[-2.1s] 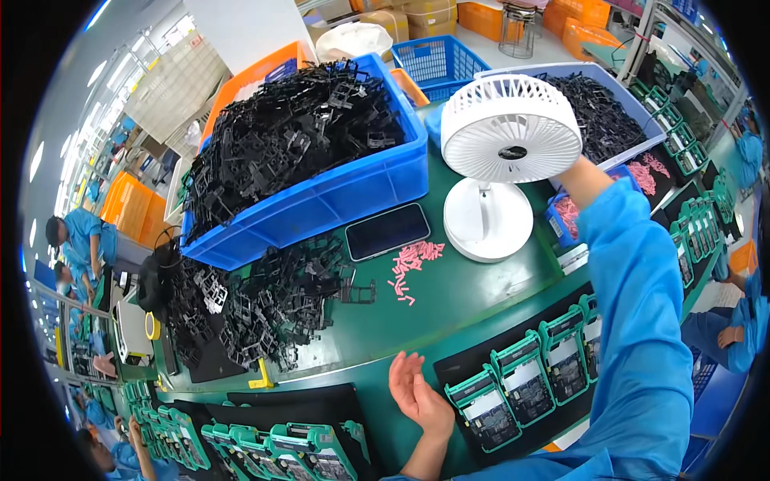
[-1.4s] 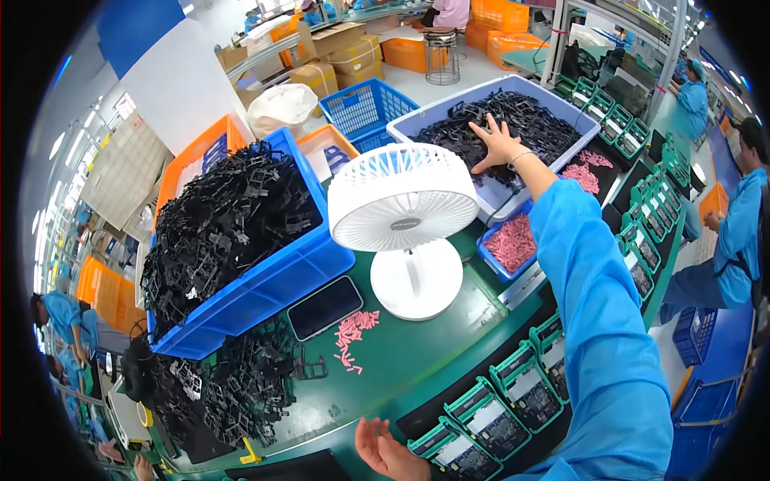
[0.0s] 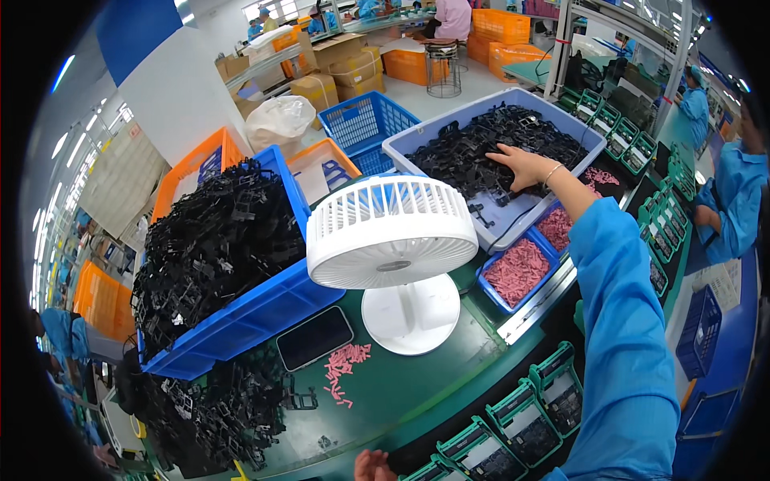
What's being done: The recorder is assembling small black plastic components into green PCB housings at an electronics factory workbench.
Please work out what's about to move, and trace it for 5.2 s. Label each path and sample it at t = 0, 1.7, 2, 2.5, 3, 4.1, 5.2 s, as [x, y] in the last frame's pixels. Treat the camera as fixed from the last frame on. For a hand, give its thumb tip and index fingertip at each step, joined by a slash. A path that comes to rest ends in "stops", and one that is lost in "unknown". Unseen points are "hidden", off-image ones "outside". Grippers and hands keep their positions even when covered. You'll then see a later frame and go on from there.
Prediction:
handful of black plastic parts: [505, 171] [489, 157] [537, 149] [605, 214] outside [291, 414] outside
left hand: [378, 469]/[365, 455] [374, 458]/[364, 445] [381, 452]/[377, 441] [374, 452]/[365, 440] [386, 479]/[372, 466] outside outside
right hand: [514, 191]/[485, 154] [515, 147]/[490, 136] [543, 139]/[513, 124] [624, 203]/[599, 180] [451, 458]/[390, 467] [335, 391]/[299, 387] outside

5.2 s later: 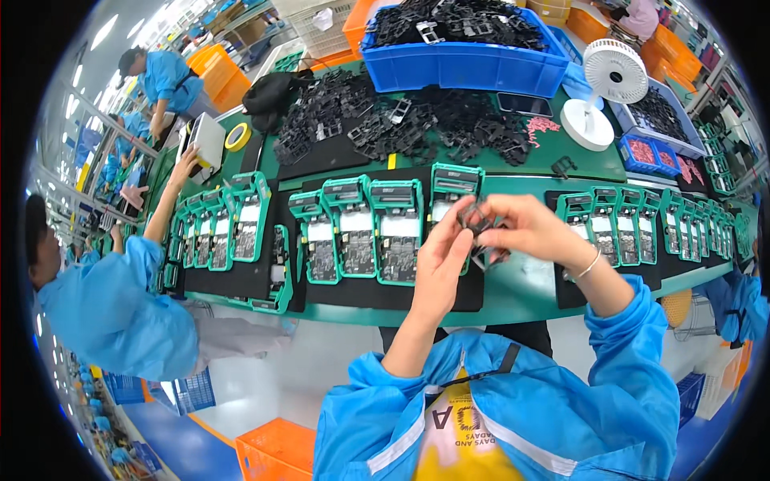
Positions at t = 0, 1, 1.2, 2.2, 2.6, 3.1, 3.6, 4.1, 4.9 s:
small black plastic bracket: [484, 247] [324, 312] [318, 315] [326, 266] [323, 265] [321, 263] [321, 263] [321, 263] hidden
small black plastic bracket: [474, 221] [314, 299] [310, 301] [318, 316] [325, 311] [357, 272] [355, 273] [367, 270] [360, 262]
left hand: [468, 233]/[467, 202] [296, 309]/[297, 297] [289, 310]/[291, 300] [294, 327]/[293, 317] [302, 321]/[301, 309] [350, 294]/[322, 275] [369, 298]/[342, 271] [361, 291]/[346, 273] [362, 275]/[337, 255]
right hand: [483, 243]/[475, 226] [346, 320]/[326, 305] [342, 327]/[315, 315] [333, 270]/[325, 258] [331, 272]/[314, 255] [355, 275]/[349, 268] [355, 281]/[351, 274] [365, 278]/[358, 270] [360, 269]/[351, 260]

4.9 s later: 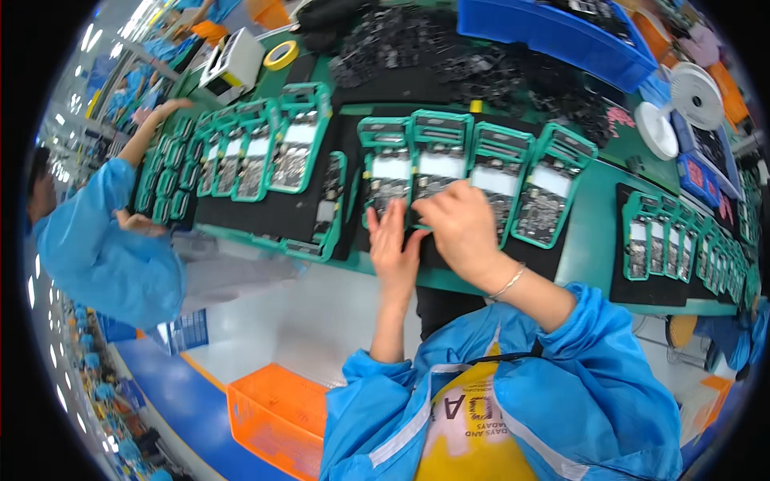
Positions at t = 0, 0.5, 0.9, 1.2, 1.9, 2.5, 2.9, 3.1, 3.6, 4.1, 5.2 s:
small black plastic bracket: hidden hidden hidden hidden [591, 125] [600, 92] [529, 269] [500, 260] [475, 226] stops
right hand: [429, 223]/[422, 210] [417, 220]/[421, 218] [425, 212]/[424, 204] [424, 217]/[428, 215] [593, 119]/[595, 110] [608, 89]/[604, 81] [533, 251]/[523, 229] [507, 273]/[511, 259] [480, 234]/[481, 231] stops

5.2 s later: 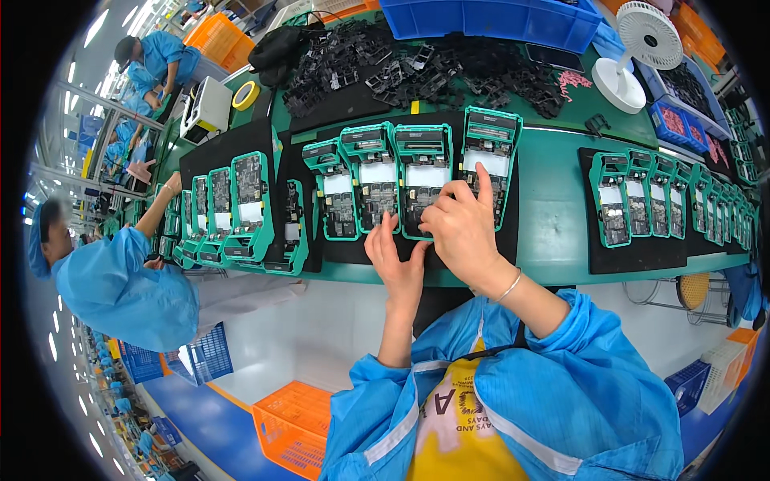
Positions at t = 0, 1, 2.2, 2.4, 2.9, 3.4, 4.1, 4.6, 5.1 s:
black foam tray with four green housings: [403, 185] [403, 185] [403, 185] [403, 185] [403, 185] [406, 183] [460, 191] [635, 213] [638, 215]
black foam tray with four green housings: [635, 200] [635, 200] [635, 200] [635, 200] [635, 200] [635, 200] [635, 200] [635, 200] [657, 165]
small black plastic bracket: hidden [562, 100] [487, 244] [471, 240] [478, 211] [479, 206] hidden hidden hidden
left hand: [423, 243]/[387, 215] [451, 246]/[416, 217] [493, 259]/[484, 242] [475, 258]/[473, 251] [336, 214]/[312, 200] [337, 223]/[317, 213] [336, 246]/[326, 225] [578, 226]/[563, 205] [597, 219]/[578, 193]
right hand: [429, 225]/[432, 222] [568, 112]/[569, 92] [489, 241]/[477, 226] [481, 258]/[479, 233] [483, 214]/[487, 210] [496, 209]/[528, 171] [537, 183]/[550, 153] [684, 238]/[688, 221] [677, 227]/[678, 221]

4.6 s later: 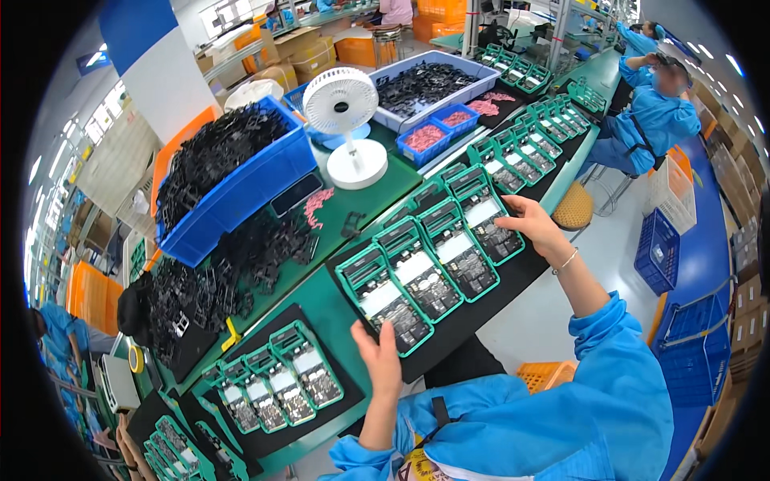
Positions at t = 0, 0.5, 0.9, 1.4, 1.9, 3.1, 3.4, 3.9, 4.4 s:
black foam tray with four green housings: [431, 260] [442, 253] [456, 277] [425, 302] [482, 252] [463, 72] [462, 78] [456, 65] [456, 65]
black foam tray with four green housings: [415, 214] [425, 197] [425, 216] [402, 246] [453, 196] [438, 59] [438, 65] stops
left hand: [386, 324]/[368, 314] [401, 300]/[380, 289] [416, 318]/[385, 311] [362, 357]/[347, 348] [406, 327]/[385, 318] [444, 82]/[431, 91] [441, 90]/[431, 100] [381, 104]/[352, 119] [389, 99]/[368, 119]
right hand: [496, 223]/[492, 203] [493, 212]/[492, 205] [499, 225]/[504, 205] [472, 261]/[483, 239] [531, 205]/[523, 197] [474, 56]/[471, 59] [475, 62]/[474, 67] [389, 87]/[390, 80] [403, 106]/[387, 99]

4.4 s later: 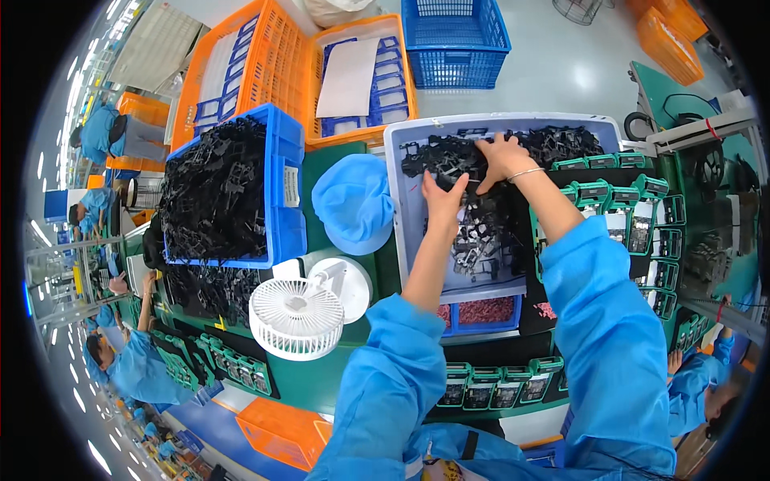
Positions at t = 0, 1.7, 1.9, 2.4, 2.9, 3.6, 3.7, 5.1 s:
black foam tray with four green housings: [238, 366] [238, 366] [238, 366] [238, 366] [238, 365] [284, 374] stops
handful of black plastic parts: [451, 162] [278, 319] [274, 306] stops
small black plastic bracket: hidden hidden hidden hidden [308, 327] [308, 327] [302, 328] [271, 366]
left hand: [467, 178]/[430, 169] [282, 327]/[265, 310] [273, 312]/[259, 294] [270, 346]/[255, 324] [223, 354]/[216, 345] [262, 369]/[258, 356] [259, 367]/[255, 355] [271, 380]/[248, 368]
right hand: [478, 199]/[480, 148] [293, 328]/[281, 307] [286, 311]/[277, 292] [308, 356]/[313, 346] [273, 374]/[281, 373] [304, 359]/[298, 345] [282, 341]/[284, 331] [269, 384]/[269, 381]

